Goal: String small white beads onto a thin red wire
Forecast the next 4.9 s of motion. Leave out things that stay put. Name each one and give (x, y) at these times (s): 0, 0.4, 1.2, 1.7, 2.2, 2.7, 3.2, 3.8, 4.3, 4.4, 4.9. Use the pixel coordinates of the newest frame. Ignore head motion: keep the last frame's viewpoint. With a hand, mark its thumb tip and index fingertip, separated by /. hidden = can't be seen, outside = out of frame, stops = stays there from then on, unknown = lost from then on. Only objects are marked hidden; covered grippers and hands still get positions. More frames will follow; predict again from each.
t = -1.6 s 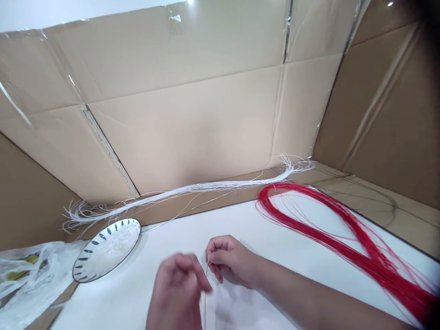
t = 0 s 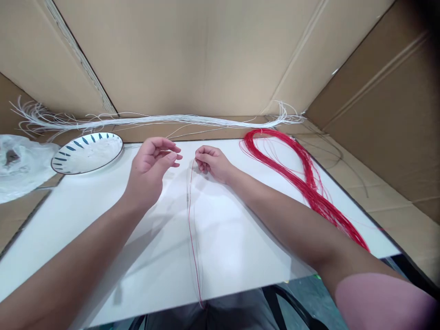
thin red and white wire pair: (190, 225) (186, 215) (182, 242) (209, 223) (211, 223) (208, 213) (212, 203) (185, 201) (168, 198) (169, 196) (169, 194)
left hand: (178, 154)/(175, 147) outside (205, 305)/(209, 288) (172, 216)/(177, 225) (174, 213)/(176, 219) (186, 179)/(183, 182) (185, 159)/(183, 163) (182, 161)/(187, 173) (187, 167)/(187, 176) stops
right hand: (194, 156)/(198, 158) (192, 156)/(198, 158) (205, 161)/(208, 169) (212, 157)/(215, 166) (210, 159)/(215, 165) (208, 159)/(213, 166) (213, 163)/(214, 164) (183, 161)/(188, 167) (189, 164)/(193, 170) (190, 161)/(193, 168) (189, 165)/(195, 170)

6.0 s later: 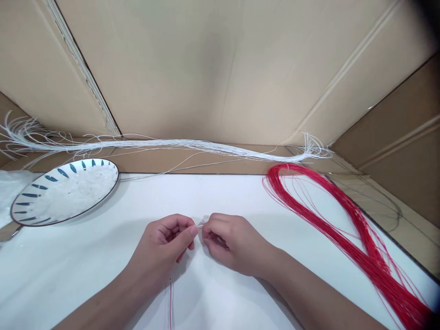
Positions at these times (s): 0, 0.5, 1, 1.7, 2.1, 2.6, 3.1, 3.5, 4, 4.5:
thin red and white wire pair: (170, 286) (171, 285) (172, 282) (174, 279) (173, 280) (173, 287) (171, 301) (171, 300) (170, 301) (171, 298)
small white bead: hidden (217, 218) (209, 223) (209, 222) (208, 224) (206, 224) (204, 228) (203, 227) (203, 230) hidden
right hand: (210, 240)/(208, 246) (215, 214)/(218, 222) (208, 217)/(209, 225) (207, 219)/(208, 224) (207, 219)/(208, 225) (206, 219)/(207, 226) (201, 226)/(205, 230) (202, 228)/(205, 227) (202, 232)/(205, 227) (203, 229)/(206, 217)

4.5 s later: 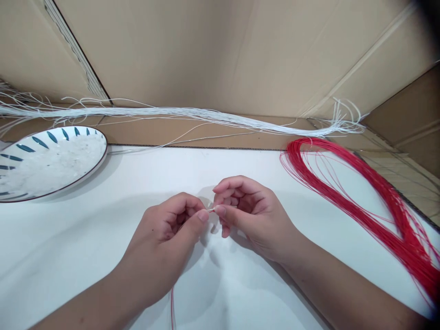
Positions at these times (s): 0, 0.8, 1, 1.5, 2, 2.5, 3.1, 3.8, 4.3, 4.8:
thin red and white wire pair: (173, 291) (174, 288) (186, 285) (183, 281) (170, 283) (168, 284) (168, 289) (169, 286) (168, 291) (169, 287)
left hand: (207, 209)/(206, 226) (219, 212)/(211, 217) (218, 218)/(220, 216) (216, 212)/(214, 218) (206, 205)/(204, 220) (212, 206)/(207, 222) (218, 211)/(209, 230) (215, 207)/(206, 223) (211, 211)/(209, 225) (209, 208)/(208, 223)
right hand: (213, 209)/(215, 195) (216, 209)/(217, 221) (223, 201)/(222, 215) (218, 197)/(217, 208) (210, 202)/(214, 210) (209, 204)/(216, 212) (219, 205)/(226, 210) (224, 196)/(219, 202) (222, 194)/(221, 203) (221, 196)/(223, 203)

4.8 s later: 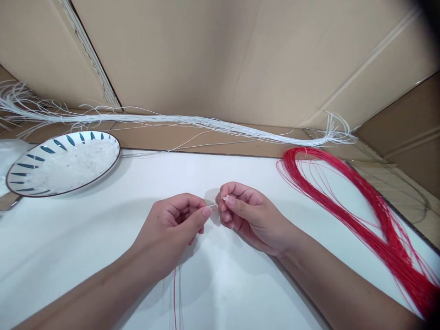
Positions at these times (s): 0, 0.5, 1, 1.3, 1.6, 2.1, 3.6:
thin red and white wire pair: (177, 271) (177, 271) (176, 272) (176, 271) (177, 271) (176, 271) (175, 282)
small white bead: (224, 198) (224, 199) (224, 200) (223, 199) (223, 200) (223, 200) (215, 209)
right hand: (223, 196)/(224, 202) (222, 198)/(225, 203) (222, 198)/(225, 203) (222, 198)/(224, 204) (222, 197)/(224, 204) (222, 198)/(224, 204) (216, 207)/(218, 205)

